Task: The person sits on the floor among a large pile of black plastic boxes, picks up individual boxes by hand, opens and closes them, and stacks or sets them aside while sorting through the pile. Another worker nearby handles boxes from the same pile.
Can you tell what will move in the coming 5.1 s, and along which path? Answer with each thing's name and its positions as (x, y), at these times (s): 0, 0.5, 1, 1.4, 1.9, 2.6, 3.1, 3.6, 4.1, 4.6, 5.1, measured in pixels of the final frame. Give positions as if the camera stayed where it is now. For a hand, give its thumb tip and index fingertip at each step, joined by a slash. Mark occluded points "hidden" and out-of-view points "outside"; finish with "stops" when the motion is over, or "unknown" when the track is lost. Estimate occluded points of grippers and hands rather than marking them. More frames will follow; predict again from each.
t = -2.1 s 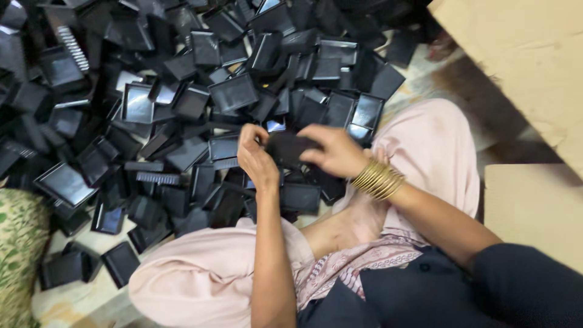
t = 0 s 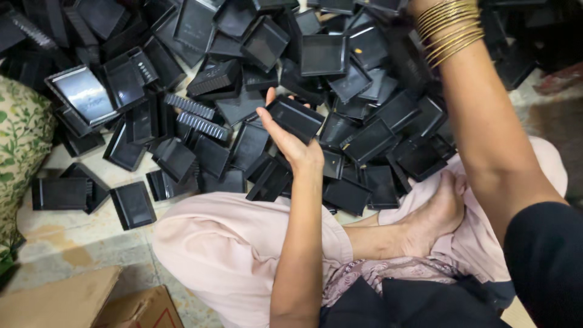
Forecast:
black plastic box tray: (294, 118) (286, 120) (290, 114) (319, 109) (325, 111) (318, 130) (542, 77) hidden hidden hidden hidden
black plastic box lid: hidden hidden (335, 2) (333, 104) (333, 106) (322, 126) (544, 74) hidden hidden hidden hidden
black plastic box tray: hidden hidden hidden hidden hidden hidden hidden hidden (275, 127) (275, 127) (260, 126)
left hand: (257, 112)/(270, 89) (249, 117)/(265, 92) (254, 105)/(267, 81) (298, 92)/(311, 66) (306, 95)/(315, 67) (291, 97)/(296, 110) (310, 100)/(298, 86) (243, 163)/(223, 177) (213, 93)/(221, 85) (277, 139)/(254, 114) (251, 125)/(226, 107)

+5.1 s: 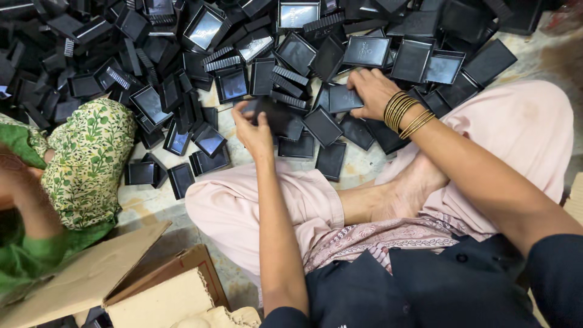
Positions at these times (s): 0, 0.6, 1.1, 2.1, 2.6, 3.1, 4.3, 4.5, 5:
black plastic box lid: hidden (377, 53) (328, 106) (319, 115) (317, 134) hidden hidden hidden hidden
black plastic box tray: (357, 131) (357, 131) (318, 122) (313, 119) (315, 137) hidden hidden hidden hidden
black plastic box tray: (271, 115) (286, 123) (286, 123) hidden hidden hidden hidden hidden hidden
black plastic box lid: (411, 61) (411, 61) (411, 61) (411, 61) (411, 61) (411, 61) (394, 59) (378, 69) (331, 99)
black plastic box tray: hidden hidden hidden hidden hidden (358, 129) (358, 129) (347, 122) (317, 104)
left hand: (265, 115)/(243, 102) (367, 152)/(386, 129) (303, 106)/(316, 105) (290, 106)/(286, 84) (275, 108)/(290, 124) (213, 120)/(238, 103) (300, 99)/(306, 101) (301, 103)/(312, 88) (303, 101)/(310, 85)
right hand: (355, 115)/(353, 87) (384, 79)/(396, 70) (334, 126)/(331, 96) (321, 140)/(321, 99) (324, 147)/(325, 127) outside (373, 81)/(401, 47) (338, 113)/(346, 95) (323, 126)/(324, 76)

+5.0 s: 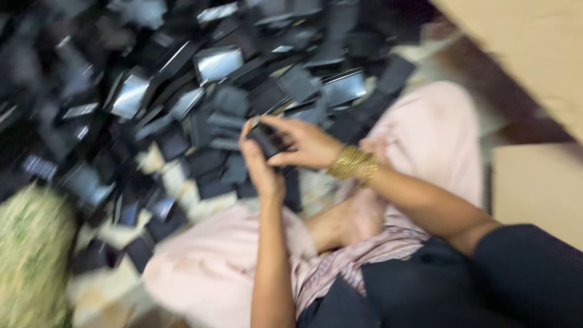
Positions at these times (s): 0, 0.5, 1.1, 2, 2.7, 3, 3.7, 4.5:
black plastic box lid: (271, 138) (268, 142) (282, 163) hidden hidden hidden hidden hidden
black plastic box tray: (261, 143) (264, 147) (278, 167) hidden hidden hidden hidden hidden
left hand: (247, 144)/(251, 125) (244, 145)/(249, 123) (256, 146)/(261, 163) (314, 224)/(291, 165) outside (312, 272)/(251, 249) unknown
right hand: (271, 164)/(260, 116) (275, 164)/(266, 115) (283, 181)/(282, 154) (338, 58)/(326, 64) (369, 247)/(362, 235) (301, 176)/(302, 169) (416, 87)/(413, 76) (406, 112)/(403, 99)

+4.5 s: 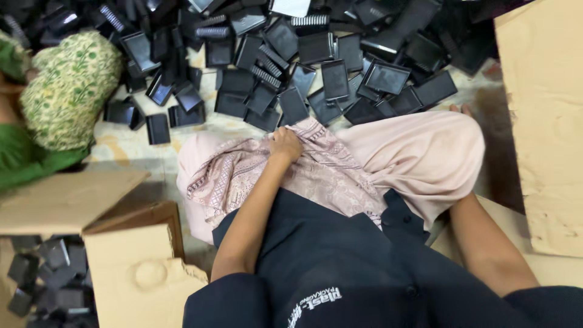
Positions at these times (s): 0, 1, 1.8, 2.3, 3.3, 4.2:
black plastic box lid: hidden (295, 95) (366, 144) (278, 131) stops
black ribbed plastic box tray: hidden (268, 96) (270, 94) (272, 141) stops
left hand: (298, 141)/(290, 129) (284, 197)/(277, 180) (270, 114)/(266, 105) (260, 132)/(253, 113) (253, 126)/(258, 106) (247, 130)/(260, 107)
right hand: (425, 128)/(429, 115) (294, 113)/(298, 98) (367, 156)/(374, 131) (284, 149)/(289, 131) (277, 159)/(283, 108) (277, 160)/(271, 105)

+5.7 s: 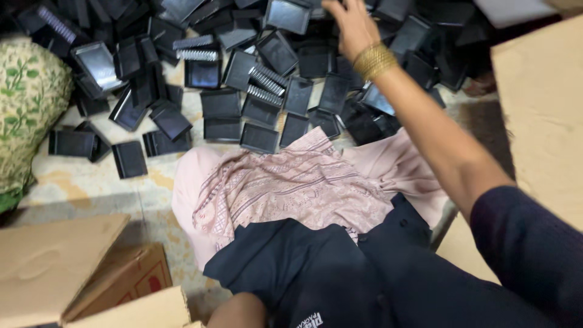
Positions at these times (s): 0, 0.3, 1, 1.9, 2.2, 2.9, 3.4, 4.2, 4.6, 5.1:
black plastic box lid: hidden hidden hidden hidden hidden hidden (316, 93) (305, 109) (289, 126) (287, 133)
black ribbed plastic box tray: hidden hidden hidden hidden hidden (299, 136) (299, 136) (290, 131) (282, 132) (281, 138)
right hand: (347, 28)/(329, 6) (339, 50)/(337, 44) (316, 96)/(308, 72) (330, 144)/(328, 139) (322, 135)/(320, 132) (324, 120)/(322, 120) (309, 110)/(306, 89) (298, 133)/(313, 111) (295, 147)/(303, 122) (293, 160)/(291, 114)

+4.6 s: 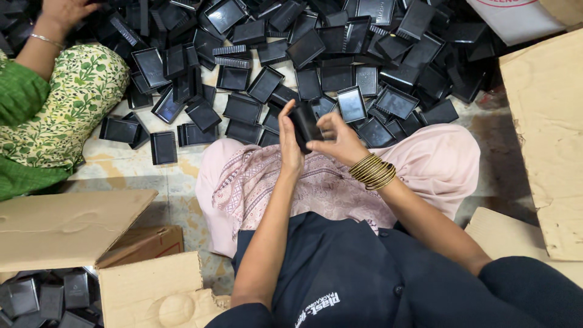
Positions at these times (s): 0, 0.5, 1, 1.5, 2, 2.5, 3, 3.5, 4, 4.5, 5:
black plastic box lid: (307, 126) (305, 131) (307, 130) (297, 151) hidden hidden hidden hidden hidden hidden hidden
black ribbed plastic box tray: (300, 130) (298, 134) (300, 132) (295, 155) hidden hidden hidden hidden hidden hidden hidden
black plastic box lid: (337, 77) (337, 77) (337, 77) (337, 77) (337, 77) (337, 77) (330, 74) (443, 136) (435, 116) (341, 133) (342, 142)
black ribbed plastic box tray: (285, 97) (285, 97) (285, 97) (285, 97) (285, 97) (285, 97) (285, 97) (290, 110) (306, 128) (332, 146) (335, 144)
left hand: (281, 116)/(293, 101) (279, 119)/(291, 102) (286, 120)/(298, 102) (265, 126)/(280, 140) (251, 122)/(263, 124) (270, 124)/(274, 125) (272, 128)/(272, 121) (291, 113)/(301, 96) (311, 132)/(297, 101) (332, 147)/(322, 117) (328, 139)/(324, 124)
right hand: (310, 145)/(320, 123) (308, 154)/(310, 113) (307, 155)/(310, 115) (307, 168)/(304, 146) (451, 103)/(450, 90) (396, 71)/(390, 68) (343, 91)/(341, 64) (438, 157)/(443, 134) (428, 140)/(440, 116) (339, 154)/(342, 111) (338, 166)/(342, 118)

